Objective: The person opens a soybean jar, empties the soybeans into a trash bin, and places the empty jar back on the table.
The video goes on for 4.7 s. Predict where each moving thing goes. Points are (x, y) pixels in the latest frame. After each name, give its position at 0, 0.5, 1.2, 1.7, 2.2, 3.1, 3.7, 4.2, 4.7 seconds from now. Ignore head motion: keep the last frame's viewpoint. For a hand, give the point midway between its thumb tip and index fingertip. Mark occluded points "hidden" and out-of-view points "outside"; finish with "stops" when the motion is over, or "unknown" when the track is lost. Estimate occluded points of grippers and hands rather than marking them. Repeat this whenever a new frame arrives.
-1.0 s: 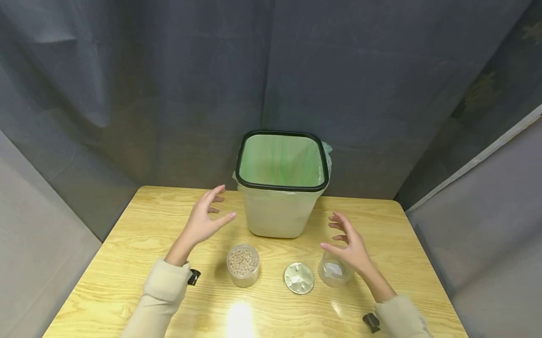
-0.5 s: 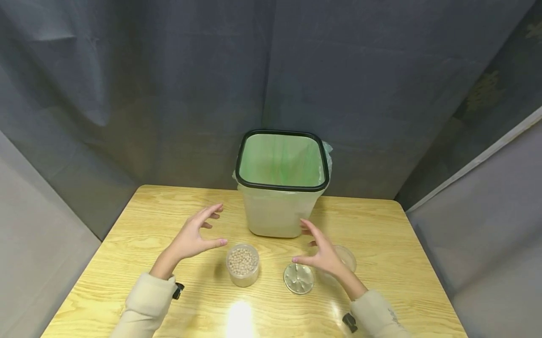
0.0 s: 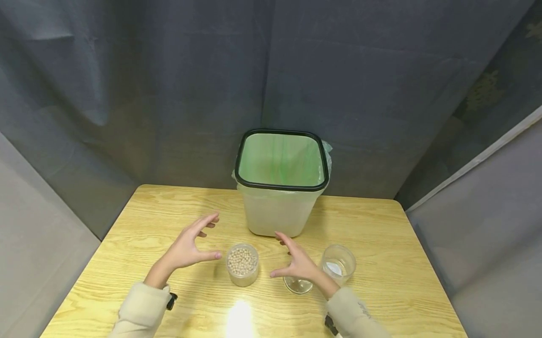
clear plastic jar of soybeans: (242, 266) (242, 266) (243, 266) (243, 267) (249, 264) (257, 260) (259, 251) stops
round translucent plastic lid: (241, 259) (241, 259) (242, 260) (242, 259) (244, 255) (249, 252) (253, 244) (252, 247) (255, 249)
left hand: (229, 232) (231, 239) (234, 245) (237, 244) (247, 242) (263, 248) (265, 239) (263, 243) (263, 248)
right hand: (281, 250) (267, 257) (252, 262) (252, 261) (256, 259) (262, 256) (266, 249) stops

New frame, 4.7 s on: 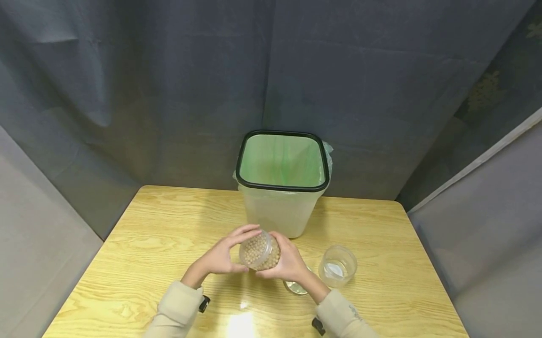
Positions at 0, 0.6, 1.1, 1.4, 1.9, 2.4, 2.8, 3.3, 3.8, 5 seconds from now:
clear plastic jar of soybeans: (263, 253) (262, 255) (262, 253) (265, 252) (272, 251) (286, 245) (294, 241) (300, 236) stops
round translucent plastic lid: (256, 249) (255, 251) (254, 246) (248, 242) (235, 241) (226, 249) (221, 258) (223, 266) (223, 270) (222, 271)
left hand: (263, 248) (263, 250) (265, 243) (260, 237) (247, 238) (239, 247) (233, 254) (234, 262) (235, 265) (239, 203)
right hand: (269, 251) (268, 252) (268, 252) (271, 251) (281, 249) (293, 244) (301, 240) (307, 236) stops

